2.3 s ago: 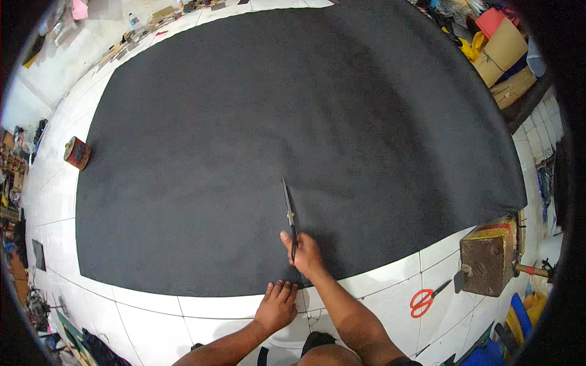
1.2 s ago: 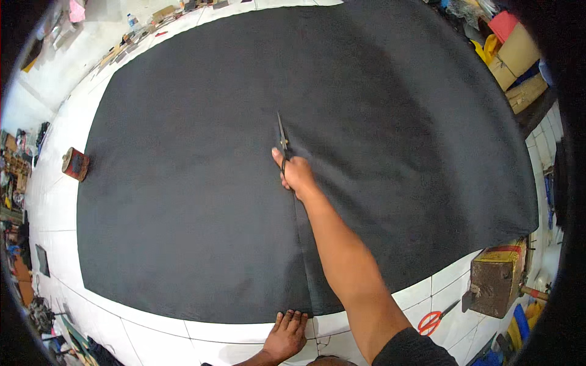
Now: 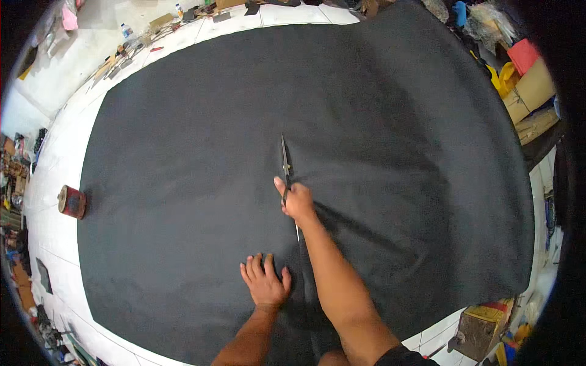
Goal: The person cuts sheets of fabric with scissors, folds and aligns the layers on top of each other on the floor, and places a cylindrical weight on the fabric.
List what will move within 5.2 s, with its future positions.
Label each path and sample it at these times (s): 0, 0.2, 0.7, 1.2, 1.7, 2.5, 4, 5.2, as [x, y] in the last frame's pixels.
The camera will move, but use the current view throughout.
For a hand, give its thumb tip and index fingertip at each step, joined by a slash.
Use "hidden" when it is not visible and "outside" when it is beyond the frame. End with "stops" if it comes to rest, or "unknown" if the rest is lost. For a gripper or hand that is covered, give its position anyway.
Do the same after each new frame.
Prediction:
black-handled scissors: [287, 169] [283, 165] [274, 121] [276, 103] [274, 107] [264, 52] [367, 229] outside
left hand: [282, 270]/[267, 256] [281, 275]/[266, 262] [282, 281]/[266, 270] [269, 233]/[254, 226] [254, 127]/[240, 115] [256, 138]/[241, 126] [251, 134]/[237, 120] [184, 333]/[181, 325]
right hand: [276, 180]/[286, 198] [273, 177]/[283, 194] [265, 129]/[275, 146] [267, 110]/[273, 130] [265, 114]/[272, 131] [257, 57]/[265, 67] [352, 229]/[378, 230] outside

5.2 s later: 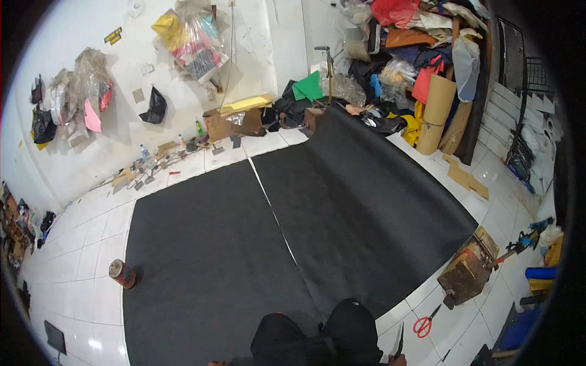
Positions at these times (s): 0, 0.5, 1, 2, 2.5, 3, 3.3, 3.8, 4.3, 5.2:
black-handled scissors: [400, 345] [386, 349] [394, 348] [394, 356] stops
black fabric sheet on roll: [362, 210] [362, 210] [362, 210] [370, 176] [352, 140] [313, 131] [301, 130] [270, 132] [195, 129] [82, 182]
left hand: [231, 360]/[227, 358] outside/[220, 360] [265, 353]/[254, 342] [382, 282]/[365, 287] [402, 236]/[388, 223] outside unknown
right hand: [386, 356]/[392, 358] [368, 359]/[375, 356] [356, 333]/[356, 329] [430, 242]/[429, 246] [375, 213]/[376, 210] [394, 135]/[398, 148] [375, 173]/[389, 180] [279, 215]/[315, 231] [134, 227]/[144, 249] [40, 258]/[38, 265]

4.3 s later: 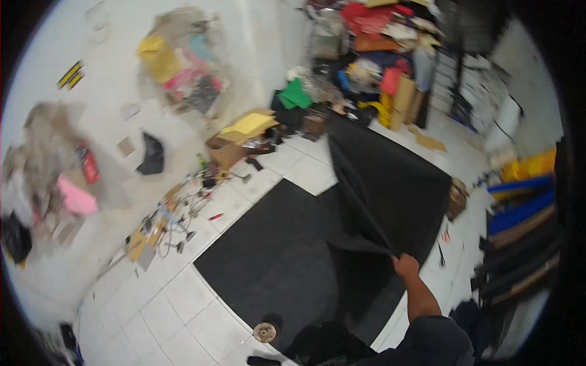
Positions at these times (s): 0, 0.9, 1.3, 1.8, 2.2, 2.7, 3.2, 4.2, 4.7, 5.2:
black fabric sheet on roll: [385, 192] [351, 273] [337, 284] [322, 307] [330, 300] [321, 292] [307, 288] [290, 277] [312, 290] [320, 281]
left hand: outside [202, 342]/[200, 338] [205, 330]/[204, 324] [248, 310]/[253, 302] [263, 288]/[268, 285] [229, 291]/[231, 286] [231, 276]/[233, 275] [196, 259]/[191, 254] [235, 287]/[237, 291] [242, 291]/[243, 295]
right hand: [393, 257]/[401, 260] outside outside outside outside [323, 359]/[328, 358] outside outside [314, 365]/[318, 364] [262, 332]/[269, 328]

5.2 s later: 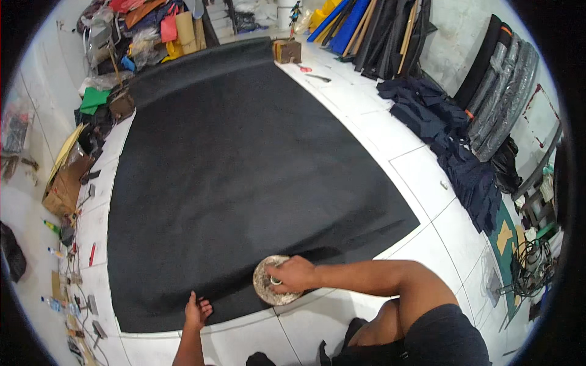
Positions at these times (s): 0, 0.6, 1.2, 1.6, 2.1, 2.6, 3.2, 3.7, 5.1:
black fabric sheet on roll: [243, 178] [256, 185] [274, 172] [280, 171] [284, 173] [279, 173] [273, 209] [231, 210] [219, 181]
rusty red cylindrical weight: [278, 280] [315, 331] [322, 322] [322, 322] [322, 322] [322, 322] [322, 322] [322, 322] [320, 329]
left hand: [191, 293]/[202, 299] [190, 298]/[192, 300] [180, 303]/[187, 305] [191, 321]/[192, 319] [199, 327]/[200, 328] [199, 329]/[200, 328] [194, 323]/[197, 326] [172, 324]/[177, 329] [223, 320]/[197, 302]
right hand: [276, 290]/[273, 274] [311, 339]/[305, 326] [398, 215]/[398, 226] [406, 220]/[406, 226] [411, 226]/[410, 236] [407, 226]/[408, 237] [357, 270]/[358, 261] [354, 286]/[348, 273] [322, 337]/[323, 325]

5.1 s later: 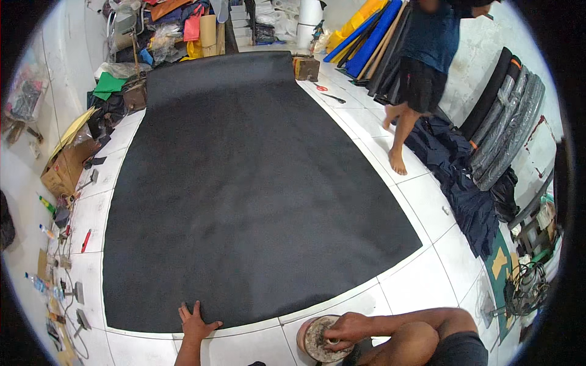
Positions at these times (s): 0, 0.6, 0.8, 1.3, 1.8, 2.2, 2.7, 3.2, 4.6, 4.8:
black-handled scissors: [334, 98] [334, 98] [334, 98] [334, 98] [334, 98] [334, 98] [334, 98] [334, 98] [339, 115] [334, 107]
rusty red cylindrical weight: [325, 339] [312, 275] [311, 279] [309, 269] stops
left hand: [222, 325]/[195, 303] [219, 327]/[194, 302] [220, 331]/[195, 307] [449, 55]/[482, 125] [480, 86]/[482, 94] [366, 228]/[337, 232] [386, 110]/[386, 118] [370, 85]/[369, 92] [323, 116]/[321, 117] [322, 116]/[321, 118]
right hand: [329, 346]/[330, 334] [315, 280]/[321, 272] [308, 283]/[316, 275] [375, 292]/[377, 278] [479, 364]/outside [510, 208]/[510, 215] [448, 118]/[447, 124] [402, 80]/[400, 85] [348, 105]/[347, 105] [351, 92]/[349, 94]

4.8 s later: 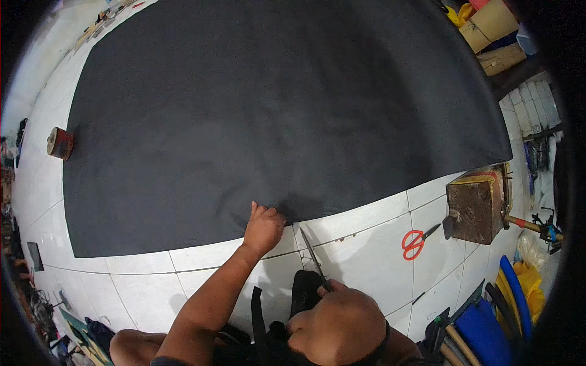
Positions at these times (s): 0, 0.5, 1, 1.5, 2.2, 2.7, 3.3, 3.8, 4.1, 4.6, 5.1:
black-handled scissors: [316, 262] [304, 255] [302, 254] [297, 240] [289, 213] [285, 188] [274, 134] [262, 88] [259, 69] [259, 72] [249, 42]
left hand: [281, 223]/[281, 220] [287, 228]/[288, 223] [286, 227]/[286, 226] [286, 230]/[287, 227] [283, 237]/[286, 228] [284, 244]/[283, 228] [286, 249]/[288, 229] [287, 249]/[287, 232] [288, 242]/[284, 223] [247, 107]/[233, 96] [248, 112]/[234, 101]
right hand: [348, 323]/[354, 315] [299, 277]/[304, 282] [296, 276]/[301, 281] [293, 261]/[299, 267] [283, 234]/[294, 243] [278, 208]/[288, 222] [267, 151]/[278, 168] [256, 98]/[266, 117] [252, 77]/[260, 94] [253, 83]/[262, 99] [244, 50]/[251, 65]

